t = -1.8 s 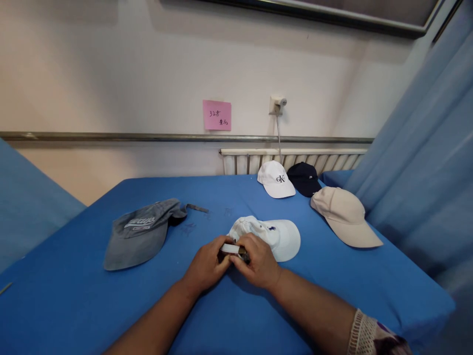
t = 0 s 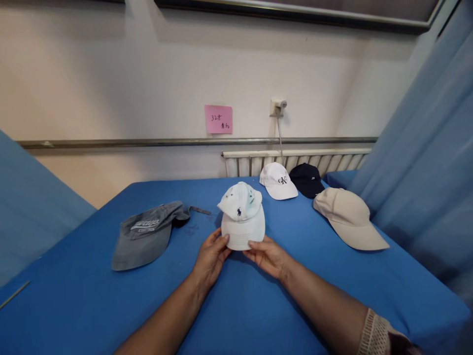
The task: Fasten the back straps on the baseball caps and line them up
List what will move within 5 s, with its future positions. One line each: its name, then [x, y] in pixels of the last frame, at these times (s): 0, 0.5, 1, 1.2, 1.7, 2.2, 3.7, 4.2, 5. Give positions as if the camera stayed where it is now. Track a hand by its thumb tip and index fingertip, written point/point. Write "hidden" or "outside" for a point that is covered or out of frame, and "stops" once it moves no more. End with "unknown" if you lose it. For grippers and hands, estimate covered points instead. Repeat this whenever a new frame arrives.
light blue baseball cap: [242, 215] [149, 214] [148, 227] stops
beige baseball cap: [348, 216] [348, 216] [348, 216] [350, 212] [346, 209] [339, 209] [244, 222] [247, 220] [248, 223]
left hand: [229, 234]/[226, 227] [123, 238]/[120, 231] unknown
right hand: [249, 245]/[246, 232] [254, 239]/[254, 237] [326, 210]/[342, 202] [332, 213]/[347, 200] [343, 219]/[366, 213] [367, 227]/[381, 231] [224, 253]/[220, 240] [233, 248]/[227, 237] [232, 252]/[227, 243]

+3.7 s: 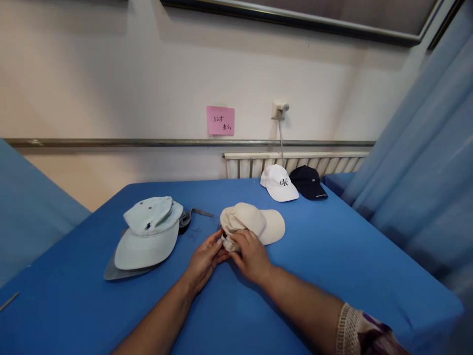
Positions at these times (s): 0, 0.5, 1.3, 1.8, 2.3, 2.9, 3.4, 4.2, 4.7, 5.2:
beige baseball cap: [251, 224] [255, 221] [255, 224] [254, 223] [253, 223] [254, 224] [253, 224] [250, 227] [241, 235] [254, 194]
left hand: [225, 240]/[226, 230] [232, 252]/[235, 243] [232, 251]/[235, 249] [233, 254]/[240, 246] [226, 243]/[226, 238] [221, 238]/[224, 243] [230, 251]/[236, 244] [211, 235]/[206, 234] [209, 235]/[198, 225] [211, 234]/[202, 227]
right hand: [231, 255]/[227, 241] [240, 250]/[233, 239] [239, 254]/[234, 245] [240, 254]/[234, 245] [239, 252]/[232, 243] [234, 253]/[233, 248] [234, 256]/[231, 245] [234, 261]/[234, 244] [277, 218]/[279, 214] [271, 220]/[273, 217]

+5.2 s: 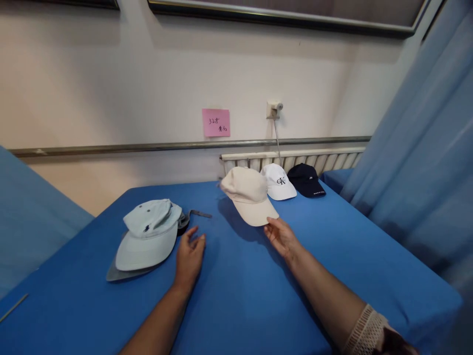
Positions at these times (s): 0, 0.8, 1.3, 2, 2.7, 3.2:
beige baseball cap: [249, 194] [149, 206] [148, 214] [147, 228] stops
white CK baseball cap: [278, 181] [278, 181] [278, 181] [266, 183] [253, 223] [254, 223]
left hand: [208, 235]/[200, 228] [130, 239]/[127, 235] unknown
right hand: [267, 219]/[269, 216] [247, 238]/[249, 236] [284, 201]/[286, 199] [284, 203]/[287, 201] [239, 272]/[231, 257] [250, 247]/[247, 244]

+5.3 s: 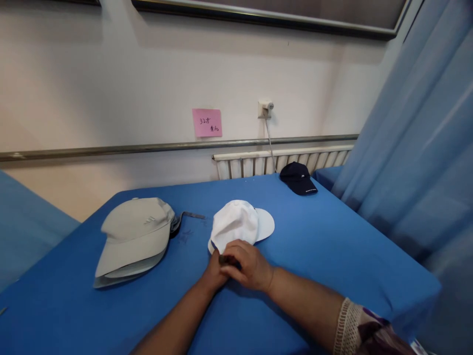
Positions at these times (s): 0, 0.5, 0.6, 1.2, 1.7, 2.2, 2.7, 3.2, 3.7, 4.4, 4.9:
white CK baseball cap: [238, 226] [206, 248] [205, 250] [233, 225] [148, 179] [133, 225] stops
navy baseball cap: [298, 178] [298, 178] [298, 178] [298, 178] [298, 178] [298, 178] [298, 178] [298, 175] [271, 193] [243, 226] [250, 221]
left hand: [244, 261]/[243, 254] [185, 237]/[192, 230] [186, 238]/[196, 231] [203, 229]/[224, 229] [134, 222]/[136, 215] [122, 265]/[116, 280] [255, 246]/[250, 253] [252, 244]/[248, 251] [248, 240]/[246, 241] [226, 236]/[222, 226] [225, 236]/[221, 227]
right hand: [227, 266]/[224, 256] [239, 234]/[234, 234] [235, 238]/[228, 240] [251, 224]/[248, 221] [252, 223]/[251, 226] [262, 216]/[264, 215] [303, 190]/[306, 188] [304, 189]/[308, 190] [290, 207]/[297, 205] [254, 233]/[249, 225] [237, 246]/[234, 236]

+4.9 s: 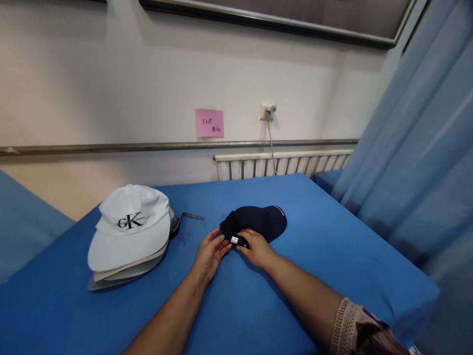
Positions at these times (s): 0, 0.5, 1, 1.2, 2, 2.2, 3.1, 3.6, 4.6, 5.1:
navy baseball cap: [253, 223] [255, 222] [256, 223] [256, 223] [256, 222] [254, 222] [253, 223] [248, 226] [228, 216] [116, 199]
left hand: [226, 237]/[222, 229] [245, 253]/[248, 241] [240, 249]/[237, 235] [243, 252]/[241, 239] [238, 246]/[237, 235] [226, 239]/[229, 234] [231, 247]/[238, 248] [219, 247]/[219, 229] [236, 236]/[235, 229] [106, 235]/[105, 236]
right hand: [238, 248]/[235, 238] [245, 251]/[239, 229] [240, 246]/[236, 243] [241, 250]/[237, 247] [244, 239]/[243, 240] [244, 239]/[243, 241] [239, 245]/[241, 245] [276, 214]/[277, 208] [241, 247]/[238, 241] [240, 253]/[237, 251]

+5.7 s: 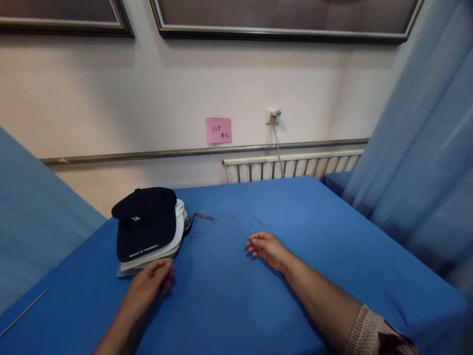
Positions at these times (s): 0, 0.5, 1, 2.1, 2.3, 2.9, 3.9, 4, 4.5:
navy baseball cap: [146, 222] [146, 222] [146, 222] [146, 222] [146, 222] [146, 222] [179, 194] [214, 189] [243, 231]
left hand: [177, 263]/[174, 266] [238, 222]/[240, 223] [194, 182]/[211, 210] [209, 191]/[217, 213] [211, 191]/[217, 213] [202, 231]/[200, 228] [176, 224]/[168, 237] [192, 218]/[188, 225] [226, 210]/[230, 212]
right hand: [250, 240]/[250, 240] [281, 201]/[261, 214] [288, 175]/[273, 199] [277, 183]/[271, 202] [276, 184]/[270, 203] [257, 242]/[254, 237] [253, 238]/[254, 238] [263, 222]/[261, 228] [270, 214]/[261, 223]

